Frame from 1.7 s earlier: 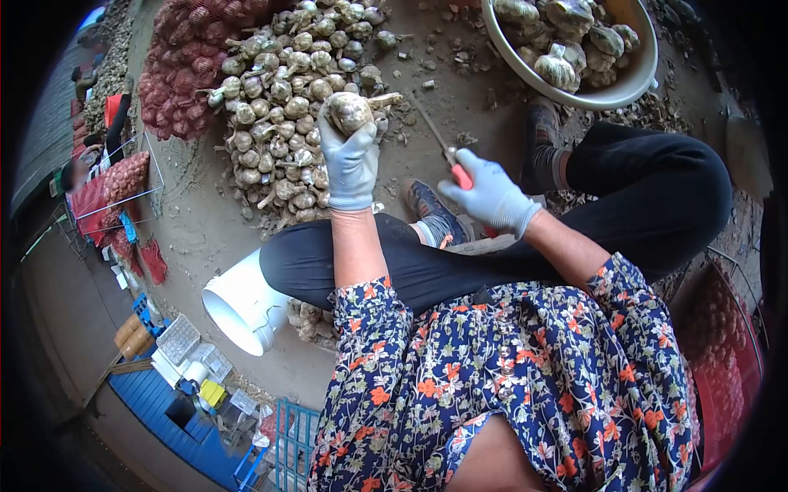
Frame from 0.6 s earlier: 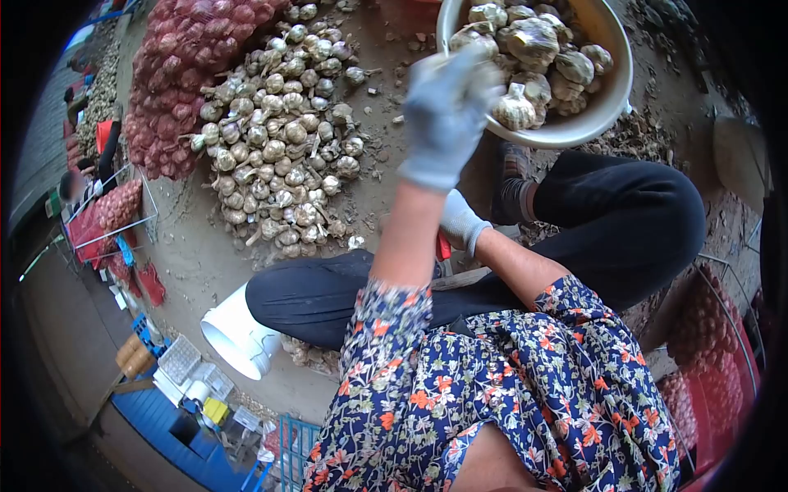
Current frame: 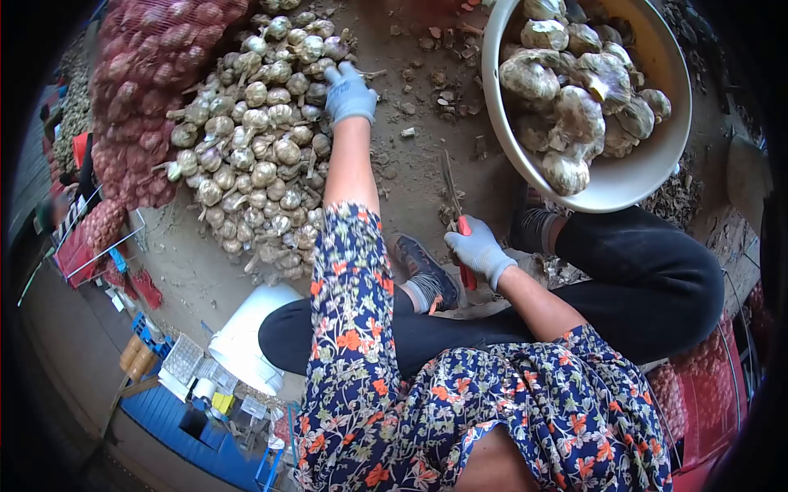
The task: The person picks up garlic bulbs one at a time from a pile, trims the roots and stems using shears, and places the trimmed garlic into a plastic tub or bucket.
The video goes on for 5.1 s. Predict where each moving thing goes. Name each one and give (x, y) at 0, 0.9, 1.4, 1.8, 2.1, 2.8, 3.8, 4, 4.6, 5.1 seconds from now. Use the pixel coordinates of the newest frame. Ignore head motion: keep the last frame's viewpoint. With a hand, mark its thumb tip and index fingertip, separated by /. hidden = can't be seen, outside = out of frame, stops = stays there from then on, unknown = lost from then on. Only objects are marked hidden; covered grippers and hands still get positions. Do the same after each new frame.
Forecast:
red-handled shears: (458, 215) (450, 210) (433, 215) (437, 202) (450, 205) (462, 201) (412, 239) (413, 220) (433, 216) (433, 213)
garlic bulb: hidden (349, 184) (372, 208) (383, 200) (403, 198) hidden hidden hidden hidden hidden
garlic bulb: hidden hidden hidden hidden hidden (258, 166) (326, 243) (358, 238) (350, 220) (364, 218)
left hand: (369, 93)/(346, 74) (377, 201)/(345, 160) (393, 232)/(361, 181) (401, 216)/(376, 175) (423, 206)/(407, 171) (269, 173)/(249, 164) (327, 268)/(309, 216) (360, 247)/(358, 221) (383, 235)/(337, 197) (392, 236)/(370, 200)
right hand: (447, 234)/(452, 237) (449, 237)/(461, 221) (443, 239)/(453, 208) (452, 234)/(461, 209) (459, 231)/(470, 209) (448, 226)/(466, 218) (395, 264)/(408, 266) (392, 237)/(394, 244) (429, 241)/(437, 216) (446, 236)/(455, 214)

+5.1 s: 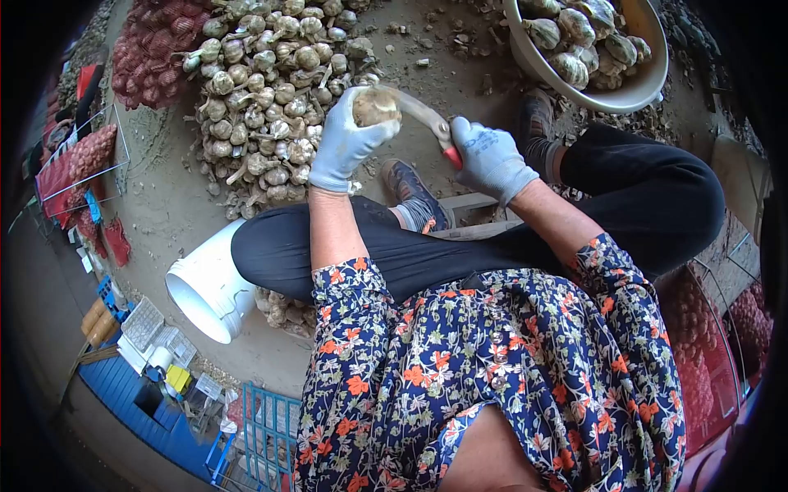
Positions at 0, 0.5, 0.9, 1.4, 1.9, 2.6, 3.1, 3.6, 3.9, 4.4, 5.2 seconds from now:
red-handled shears: (441, 129) (463, 134) (481, 185) (452, 122) (428, 116) (439, 131) (445, 154) (445, 146) (437, 142) (452, 144) (459, 146)
garlic bulb: (374, 108) (473, 61) hidden hidden hidden hidden hidden hidden hidden hidden hidden
garlic bulb: hidden hidden (317, 24) (310, 51) (365, 82) (370, 113) (383, 138) (378, 121) (393, 120) (383, 78) hidden
left hand: (400, 127)/(384, 95) (501, 85)/(470, 31) (521, 32)/(520, 18) (324, 68)/(296, 49) (377, 114)/(346, 68) (384, 136)/(365, 93) (386, 161)/(381, 115) (382, 135)/(374, 103) (400, 143)/(389, 105) (367, 100)/(369, 57) (608, 71)/(621, 50)
right hand: (451, 154)/(462, 135) (458, 149)/(472, 142) (453, 149)/(459, 138) (446, 139)/(458, 135) (436, 143)/(452, 111) (452, 150)/(460, 125) (460, 175)/(466, 153) (449, 174)/(462, 153) (450, 167)/(457, 142) (440, 173)/(445, 158) (457, 173)/(442, 164)

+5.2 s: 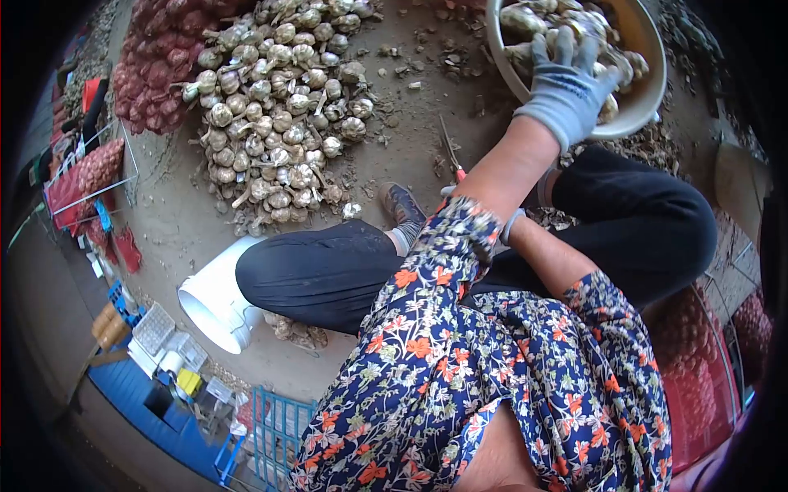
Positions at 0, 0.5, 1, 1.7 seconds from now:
red-handled shears: (457, 167) (468, 177) (441, 159) (448, 149)
garlic bulb: (352, 128) (358, 132) (359, 113) (368, 129)
left hand: (602, 94)/(617, 71) (368, 137)/(340, 133) (380, 126)/(355, 99) (396, 139)/(363, 110)
right hand: (455, 194)/(441, 185) (455, 198)/(465, 198) (443, 186)/(451, 160) (459, 171)/(468, 145)

